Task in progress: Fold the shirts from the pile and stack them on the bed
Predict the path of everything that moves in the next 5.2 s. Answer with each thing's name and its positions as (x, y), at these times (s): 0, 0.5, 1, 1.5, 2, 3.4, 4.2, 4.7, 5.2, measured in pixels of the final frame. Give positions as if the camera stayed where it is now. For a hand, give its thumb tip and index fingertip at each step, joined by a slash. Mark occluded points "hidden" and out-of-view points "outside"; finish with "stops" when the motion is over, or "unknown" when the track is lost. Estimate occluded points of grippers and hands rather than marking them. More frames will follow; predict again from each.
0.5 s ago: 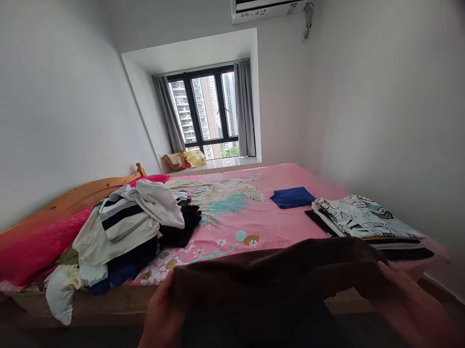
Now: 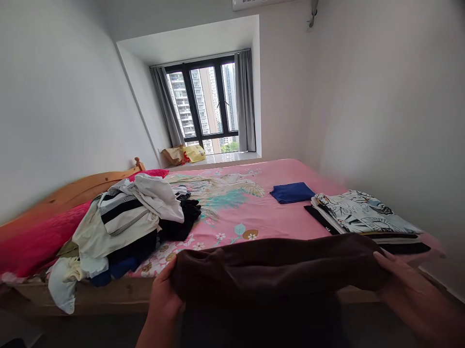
dark brown shirt: (276, 271) (279, 307) (254, 251) (256, 258) (256, 257) (260, 262) (274, 195) (248, 232) (246, 231)
left hand: (180, 259)/(185, 251) (177, 264)/(182, 259) (221, 245)/(221, 246) (223, 282)/(229, 278) (215, 287)/(214, 290) (198, 294)/(202, 283) (203, 179)/(205, 177) (220, 264)/(221, 264) (247, 261)/(248, 268)

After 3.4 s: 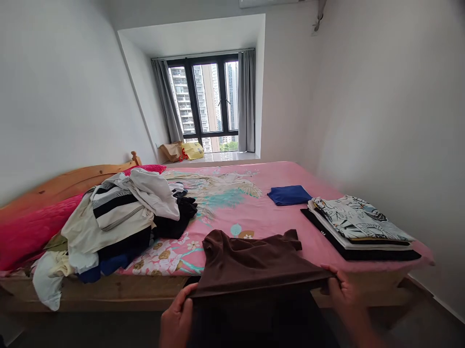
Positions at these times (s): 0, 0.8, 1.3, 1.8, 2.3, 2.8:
dark brown shirt: (256, 265) (273, 198) (244, 233) stops
left hand: (191, 296)/(195, 284) (202, 178)/(204, 176) (214, 265)/(215, 265) (242, 263)/(242, 270) (244, 267)/(240, 269) (251, 267)/(249, 271)
right hand: (329, 273)/(321, 263) (350, 213)/(339, 203) (257, 311)/(250, 312) (293, 241)/(297, 241) (301, 245)/(304, 248) (301, 243)/(303, 249)

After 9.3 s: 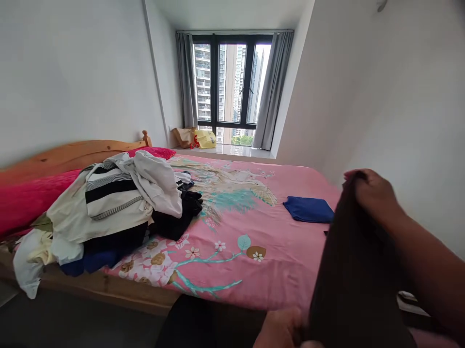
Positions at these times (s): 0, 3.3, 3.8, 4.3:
dark brown shirt: (356, 276) (269, 255) (262, 259) (269, 251)
right hand: (334, 177)/(324, 173) (255, 219)/(252, 219) (257, 210)/(254, 209) (237, 212)/(236, 210)

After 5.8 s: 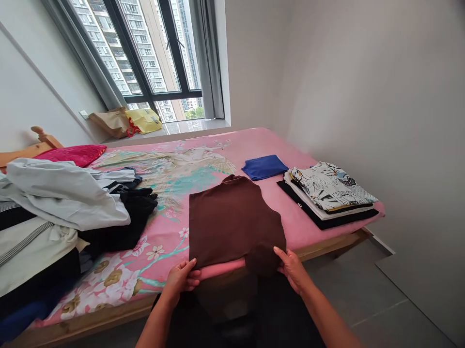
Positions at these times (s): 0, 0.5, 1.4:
left hand: (198, 257)/(193, 266) (194, 263)/(190, 258) (187, 271)/(194, 262)
right hand: (274, 248)/(269, 245) (271, 257)/(267, 255) (276, 262)/(275, 269)

